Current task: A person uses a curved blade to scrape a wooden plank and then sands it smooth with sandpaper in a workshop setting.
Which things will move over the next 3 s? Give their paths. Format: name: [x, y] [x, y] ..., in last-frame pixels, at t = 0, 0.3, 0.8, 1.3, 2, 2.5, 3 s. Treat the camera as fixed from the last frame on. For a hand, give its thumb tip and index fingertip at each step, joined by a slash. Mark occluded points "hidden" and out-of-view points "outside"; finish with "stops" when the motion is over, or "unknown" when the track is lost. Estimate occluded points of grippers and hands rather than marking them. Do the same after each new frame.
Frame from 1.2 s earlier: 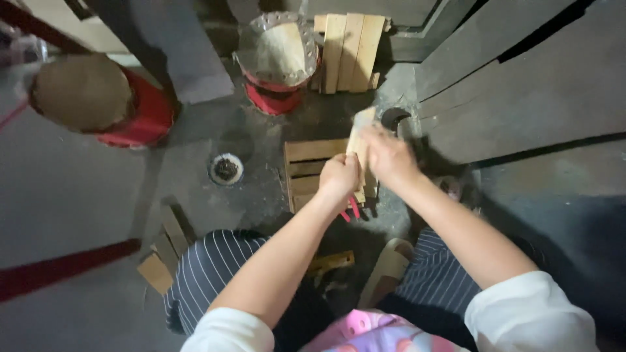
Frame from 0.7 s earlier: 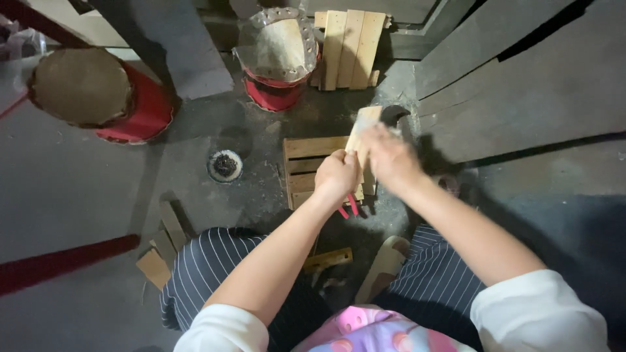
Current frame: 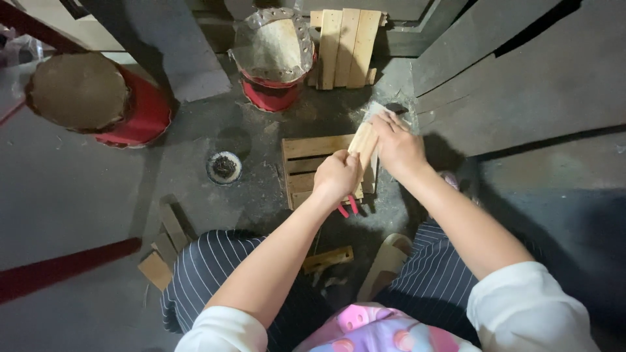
short pale wooden plank: [363, 143] [361, 140] [361, 138] [345, 128] [360, 123] [359, 134] [362, 132]
piece of sandpaper: [383, 116] [377, 127] [378, 127] [384, 95] [355, 122] [362, 126] [377, 110]
left hand: [356, 154]/[354, 161] [354, 151]/[352, 158] [355, 149]/[352, 158] [335, 139]/[345, 151] [351, 129]/[357, 151] [357, 134]/[360, 155] [350, 130]/[362, 149]
right hand: [372, 136]/[367, 129] [365, 144]/[360, 135] [368, 143]/[363, 132] [393, 116]/[382, 103] [358, 138]/[351, 133] [360, 145]/[349, 138] [372, 127]/[361, 124]

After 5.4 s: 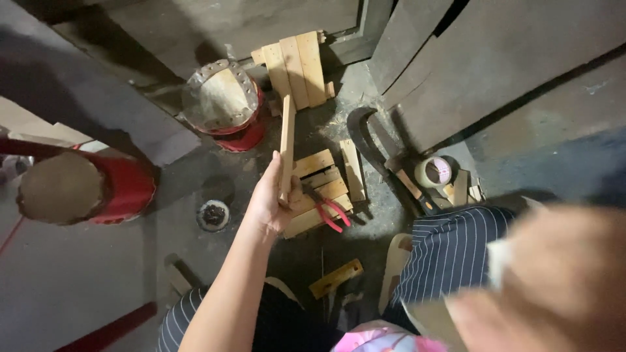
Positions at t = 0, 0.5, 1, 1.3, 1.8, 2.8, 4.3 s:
short pale wooden plank: [288, 149] [303, 144] [302, 143] [305, 144] [321, 153] [321, 158] [327, 166]
piece of sandpaper: [445, 318] [360, 141] [316, 203] [319, 181] [345, 132] [322, 166] [338, 130]
left hand: [277, 152]/[293, 169] [286, 153]/[312, 160] [292, 158]/[302, 155] [294, 157]/[306, 157] [310, 163]/[322, 169] [310, 171]/[315, 180] [313, 168]/[322, 180]
right hand: [465, 312]/[494, 305] [358, 144]/[357, 139] [317, 201]/[309, 204] [319, 190]/[307, 191] [319, 179]/[311, 175] [314, 185]/[303, 178] [324, 130]/[316, 131]

